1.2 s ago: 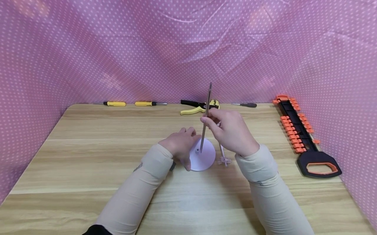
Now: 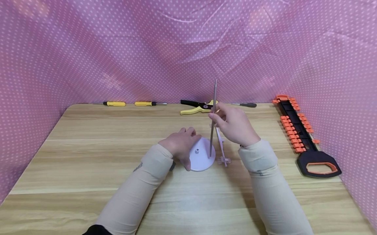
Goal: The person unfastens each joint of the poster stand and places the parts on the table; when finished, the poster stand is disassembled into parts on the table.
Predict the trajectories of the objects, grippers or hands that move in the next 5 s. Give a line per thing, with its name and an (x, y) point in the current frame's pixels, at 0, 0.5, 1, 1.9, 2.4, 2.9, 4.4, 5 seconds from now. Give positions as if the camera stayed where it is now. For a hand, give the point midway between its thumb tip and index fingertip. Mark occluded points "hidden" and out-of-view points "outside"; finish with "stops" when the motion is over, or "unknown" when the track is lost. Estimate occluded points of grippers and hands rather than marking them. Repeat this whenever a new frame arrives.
thin metal rod: (213, 118) (216, 122) (221, 127) (225, 141) (226, 142) (226, 142) (228, 141) (230, 140)
right hand: (208, 115) (211, 117) (215, 120) (219, 133) (220, 133) (220, 134) (224, 133) (226, 133)

